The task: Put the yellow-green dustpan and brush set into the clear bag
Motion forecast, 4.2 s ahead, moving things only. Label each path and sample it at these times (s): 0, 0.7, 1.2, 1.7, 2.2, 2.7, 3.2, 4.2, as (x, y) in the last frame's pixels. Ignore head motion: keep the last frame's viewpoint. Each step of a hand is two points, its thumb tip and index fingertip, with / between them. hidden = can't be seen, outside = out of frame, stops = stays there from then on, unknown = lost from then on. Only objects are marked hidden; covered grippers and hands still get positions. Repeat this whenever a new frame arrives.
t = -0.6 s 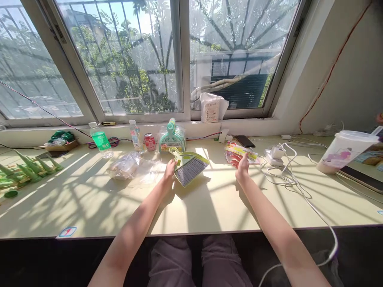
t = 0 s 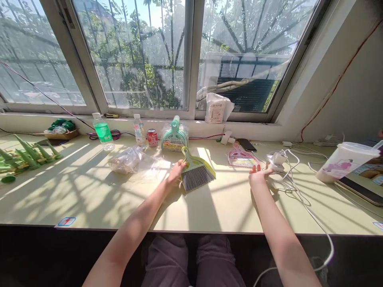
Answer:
yellow-green dustpan: (195, 170) (202, 172) (203, 175) (204, 175) (190, 172) (191, 173) (215, 184) (215, 180)
yellow-green brush with grey bristles: (195, 171) (206, 176) (207, 179) (208, 177) (221, 176) (227, 181) (219, 184) (218, 182)
colourful printed label card: (263, 170) (266, 178) stops
left hand: (191, 160)/(186, 165) (201, 167)/(201, 163) (200, 166)/(203, 163) (199, 165)/(203, 163) (175, 164)/(178, 169) (176, 164)/(177, 166) (196, 174)/(195, 176) (191, 177)/(196, 181)
right hand: (275, 161)/(264, 164) (203, 164)/(204, 166) (201, 165)/(207, 170) (204, 166)/(209, 170) (220, 165)/(223, 169) (220, 173)/(222, 173) (209, 174)/(210, 173) (204, 177)/(206, 176)

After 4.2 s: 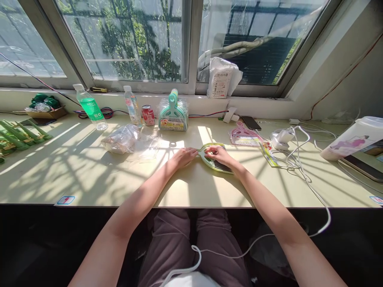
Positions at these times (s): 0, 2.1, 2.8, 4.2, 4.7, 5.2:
yellow-green dustpan: (215, 159) (194, 141) (197, 139) (202, 139) (199, 147) (200, 146)
yellow-green brush with grey bristles: (218, 161) (194, 144) (198, 142) (202, 141) (200, 149) (201, 147)
colourful printed label card: (269, 155) (197, 147) (204, 145) (205, 142) (204, 150) (204, 148)
clear plastic bag: (144, 147) (144, 147) (144, 147) (153, 141) (166, 143) (166, 140)
right hand: (203, 156)/(205, 155) (196, 159)/(186, 152) (206, 139)/(201, 132) (205, 145)/(205, 142) (207, 150)/(205, 145) (206, 150)/(205, 146)

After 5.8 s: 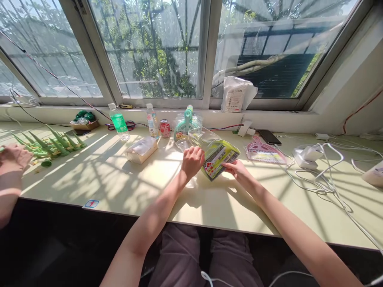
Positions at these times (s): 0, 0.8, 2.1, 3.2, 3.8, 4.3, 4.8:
yellow-green dustpan: (218, 155) (216, 149) (217, 150) (215, 153) (210, 160) (213, 157) (214, 152)
yellow-green brush with grey bristles: (218, 157) (216, 151) (217, 152) (217, 157) (212, 162) (214, 160) (215, 155)
clear plastic bag: (194, 143) hidden (211, 146) (210, 152) (206, 155) (207, 154) (210, 149)
right hand: (219, 163)/(219, 158) (220, 159)/(222, 156) (219, 161)/(220, 156) (216, 162)/(218, 158) (212, 167)/(213, 162) (213, 165)/(215, 161) (215, 163)/(216, 160)

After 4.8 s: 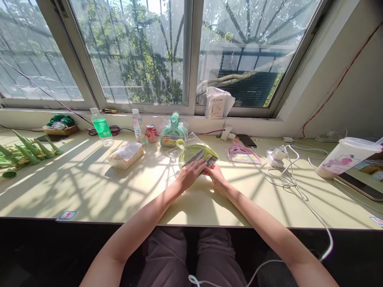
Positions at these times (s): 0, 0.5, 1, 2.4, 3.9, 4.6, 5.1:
yellow-green dustpan: (198, 155) (204, 153) (204, 151) (198, 151) (196, 154) (204, 150) (244, 153)
yellow-green brush with grey bristles: (199, 158) (204, 155) (204, 153) (199, 153) (196, 156) (204, 152) (244, 154)
colourful printed label card: (205, 160) (208, 159) (207, 157) (201, 158) (197, 159) (205, 157) (245, 157)
clear plastic bag: (194, 152) (202, 151) (204, 151) (199, 151) (196, 154) (205, 151) (244, 153)
left hand: (199, 170)/(207, 164) (198, 161)/(203, 160) (203, 165)/(206, 161) (187, 151)/(200, 156) (190, 161)/(190, 158) (201, 165)/(197, 158) (237, 161)/(235, 164)
right hand: (199, 166)/(201, 162) (206, 161)/(208, 160) (208, 160)/(212, 160) (202, 163)/(203, 160) (212, 157)/(206, 153) (216, 155)/(215, 150) unknown

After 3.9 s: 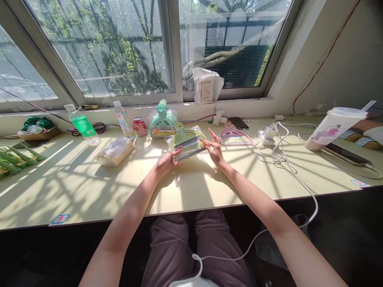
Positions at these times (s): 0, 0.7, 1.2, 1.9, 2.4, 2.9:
yellow-green dustpan: (187, 143) (194, 138) (235, 136) (234, 137) (236, 134) (231, 136)
yellow-green brush with grey bristles: (187, 144) (195, 140) (235, 137) (234, 138) (236, 135) (231, 137)
colourful printed label card: (189, 147) (197, 145) (237, 140) (234, 140) (239, 138) (230, 141)
clear plastic bag: (187, 143) (195, 139) (235, 136) (234, 137) (236, 134) (231, 136)
left hand: (181, 151)/(182, 148) (193, 153)/(188, 147) (228, 145)/(227, 148) (225, 140)/(214, 131) (159, 135)/(152, 131) (154, 135)/(151, 134)
right hand: (203, 144)/(197, 140) (208, 141)/(206, 136) unknown

